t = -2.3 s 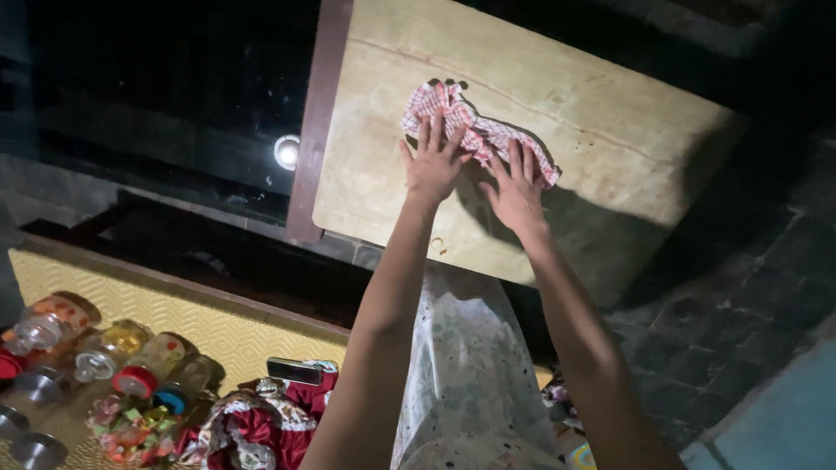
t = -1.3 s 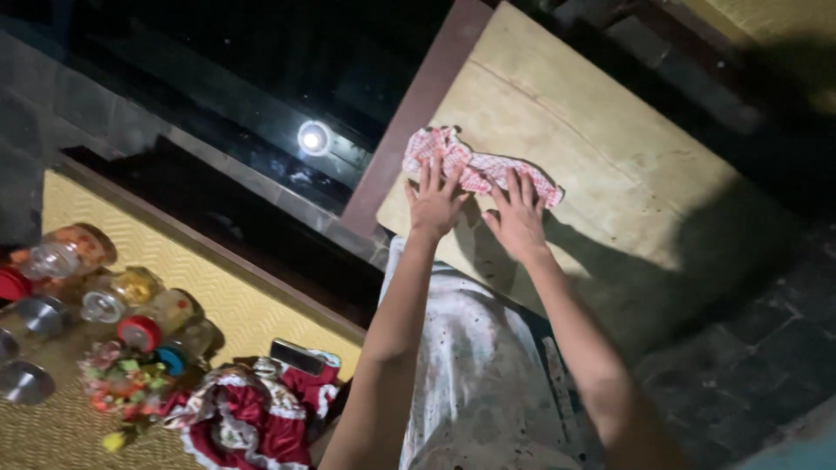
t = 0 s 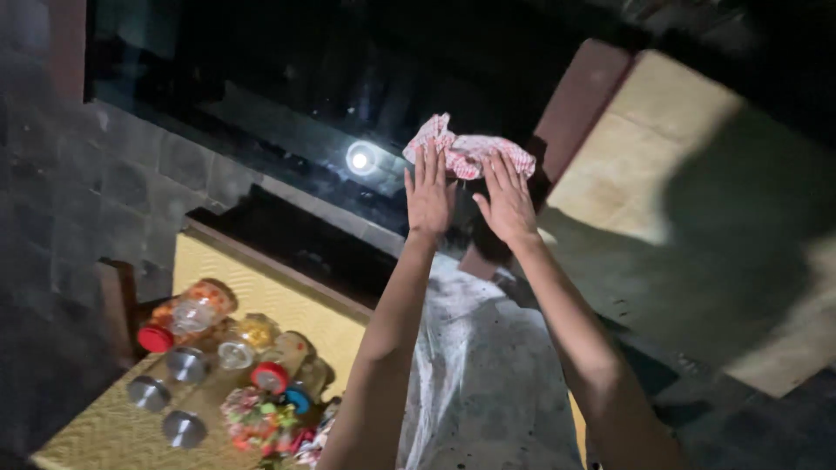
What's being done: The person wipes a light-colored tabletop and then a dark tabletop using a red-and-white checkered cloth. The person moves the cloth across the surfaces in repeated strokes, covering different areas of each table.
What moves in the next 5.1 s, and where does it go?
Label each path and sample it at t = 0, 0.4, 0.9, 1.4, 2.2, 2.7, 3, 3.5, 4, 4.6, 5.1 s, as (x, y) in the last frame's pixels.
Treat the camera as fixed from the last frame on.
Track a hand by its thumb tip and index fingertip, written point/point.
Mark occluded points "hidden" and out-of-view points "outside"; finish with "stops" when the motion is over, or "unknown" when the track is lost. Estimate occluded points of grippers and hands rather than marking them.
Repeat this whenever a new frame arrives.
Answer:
red-and-white checkered cloth: (468, 151) (472, 167) (466, 157) (460, 128) (468, 231) (460, 235) (459, 184) (454, 219) (487, 220) (463, 218) (474, 171)
left hand: (459, 183)/(444, 148) (451, 199)/(449, 164) (432, 186)/(438, 156) (415, 158)/(432, 131) (430, 257)/(443, 233) (423, 258)/(436, 234) (420, 212)/(429, 186) (415, 245)/(424, 222) (436, 220)/(440, 210) (424, 234)/(445, 214) (433, 193)/(453, 169)
right hand: (473, 195)/(484, 157) (470, 210)/(483, 174) (465, 200)/(471, 166) (461, 175)/(466, 130) (470, 288)/(471, 238) (465, 273)/(461, 243) (466, 228)/(465, 189) (456, 273)/(456, 231) (489, 262)/(500, 225) (478, 269)/(479, 229) (477, 210)/(498, 174)

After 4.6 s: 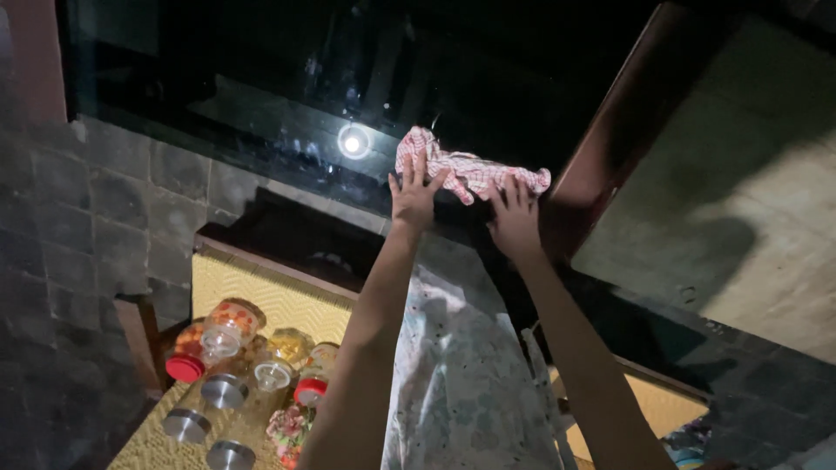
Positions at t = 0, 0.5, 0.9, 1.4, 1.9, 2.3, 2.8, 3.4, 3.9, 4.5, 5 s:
red-and-white checkered cloth: (469, 171) (477, 116) (396, 107) (408, 85) outside outside outside outside outside outside outside
left hand: (428, 194)/(449, 170) (434, 146)/(452, 116) (362, 134)/(368, 104) (388, 119)/(382, 83) outside outside outside outside outside outside outside
right hand: (490, 227)/(488, 180) (484, 162)/(504, 117) (399, 159)/(416, 114) (419, 117)/(442, 77) outside outside outside outside outside outside outside

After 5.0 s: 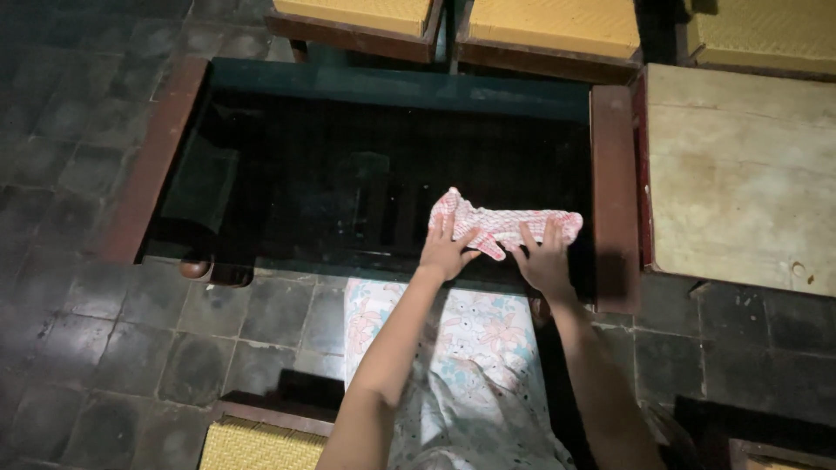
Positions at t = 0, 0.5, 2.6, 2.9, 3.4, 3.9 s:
red-and-white checkered cloth: (502, 226) (436, 219) (457, 205) (476, 212) (476, 198) (413, 181)
left hand: (481, 252)/(477, 228) (419, 234)/(410, 215) (446, 234)/(435, 210) (465, 243)/(457, 218) (458, 222)/(455, 200) (399, 200)/(391, 183)
right hand: (509, 244)/(519, 217) (447, 252)/(452, 224) (457, 258)/(439, 251) (473, 232)/(477, 208) (471, 220)/(477, 195) (412, 220)/(411, 196)

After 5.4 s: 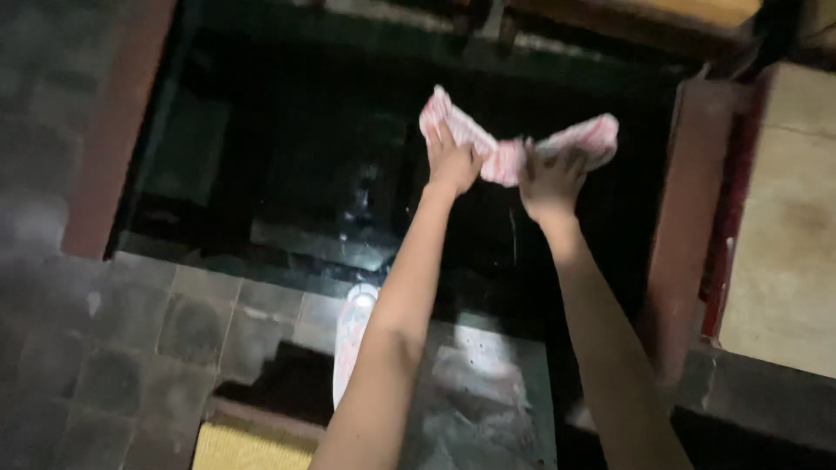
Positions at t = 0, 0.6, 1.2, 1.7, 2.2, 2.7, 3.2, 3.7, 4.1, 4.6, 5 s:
red-and-white checkered cloth: (515, 154) (491, 191) (459, 191) (438, 191) (367, 201) (353, 203) (385, 191) (410, 186) (419, 209) (386, 162) (368, 138)
left hand: (485, 151)/(471, 140) (449, 217)/(434, 184) (414, 216)/(399, 187) (389, 222)/(377, 188) (320, 238)/(294, 199) (319, 245)/(293, 206) (346, 227)/(325, 184) (380, 230)/(374, 197) (400, 256)/(400, 238) (362, 214)/(363, 189) (336, 193)/(334, 152)
right hand: (520, 168)/(530, 137) (501, 212)/(529, 182) (465, 217)/(493, 185) (441, 217)/(476, 179) (393, 231)/(402, 207) (392, 236)/(385, 194) (424, 228)/(421, 185) (421, 229)/(427, 182) (421, 260)/(418, 224) (408, 213)/(387, 171) (387, 201)/(373, 148)

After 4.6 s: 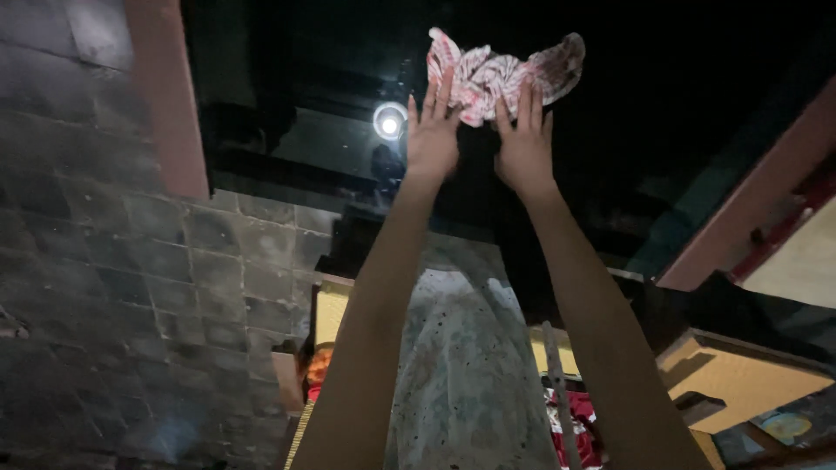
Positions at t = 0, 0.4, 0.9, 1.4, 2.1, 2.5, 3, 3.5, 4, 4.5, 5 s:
red-and-white checkered cloth: (499, 80) (486, 42) (450, 73) (464, 86) (494, 90) (476, 85) (440, 69) (427, 94) (462, 114) (462, 118) (462, 123)
left hand: (453, 134)/(462, 105) (431, 102)/(443, 52) (424, 111)/(423, 91) (440, 126)/(440, 109) (443, 128)/(456, 102) (403, 131)/(422, 81) (368, 127)/(389, 73) (385, 146)/(394, 91) (430, 154)/(429, 111) (429, 145)/(419, 107) (426, 155)/(417, 117)
right hand: (505, 147)/(498, 93) (485, 126)/(489, 58) (467, 138)/(455, 100) (481, 150)/(473, 109) (492, 142)/(510, 92) (484, 134)/(503, 83) (460, 125)/(469, 68) (443, 156)/(443, 112) (466, 159)/(483, 122) (461, 158)/(485, 119) (460, 167)/(484, 128)

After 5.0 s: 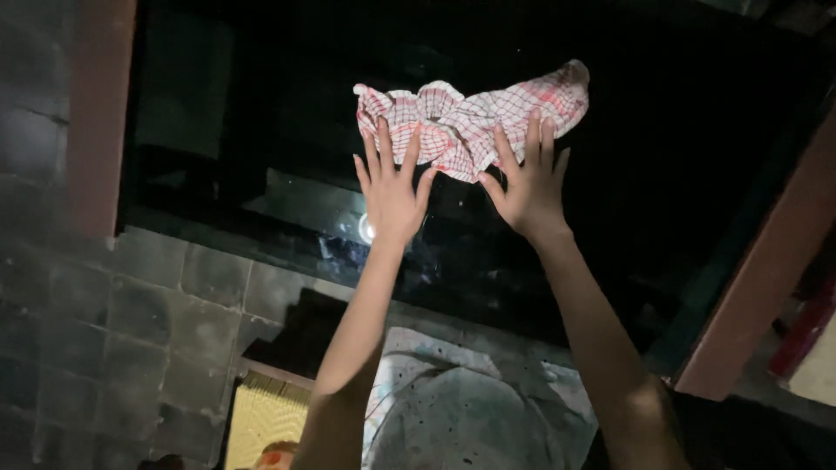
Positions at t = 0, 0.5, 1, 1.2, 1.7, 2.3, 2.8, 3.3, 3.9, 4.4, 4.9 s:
red-and-white checkered cloth: (472, 125) (471, 149) (463, 207) (471, 228) (488, 227) (390, 200) (459, 172) (619, 188) (634, 186) (560, 215) (579, 221)
left hand: (438, 170)/(419, 129) (444, 186)/(427, 152) (448, 248)/(439, 216) (432, 247)/(432, 211) (421, 228)/(421, 189) (338, 191)/(327, 152) (420, 173)/(403, 129) (553, 211)/(545, 158) (564, 211)/(565, 158) (531, 240)/(521, 193) (554, 259)/(551, 210)
right hand: (478, 175)/(498, 125) (477, 199)/(492, 157) (452, 254)/(464, 220) (471, 267)/(486, 241) (493, 251)/(524, 232) (406, 260)/(431, 216) (475, 233)/(492, 190) (624, 221)/(666, 186) (626, 221)/(675, 188) (584, 238)/(602, 208) (604, 248)/(633, 225)

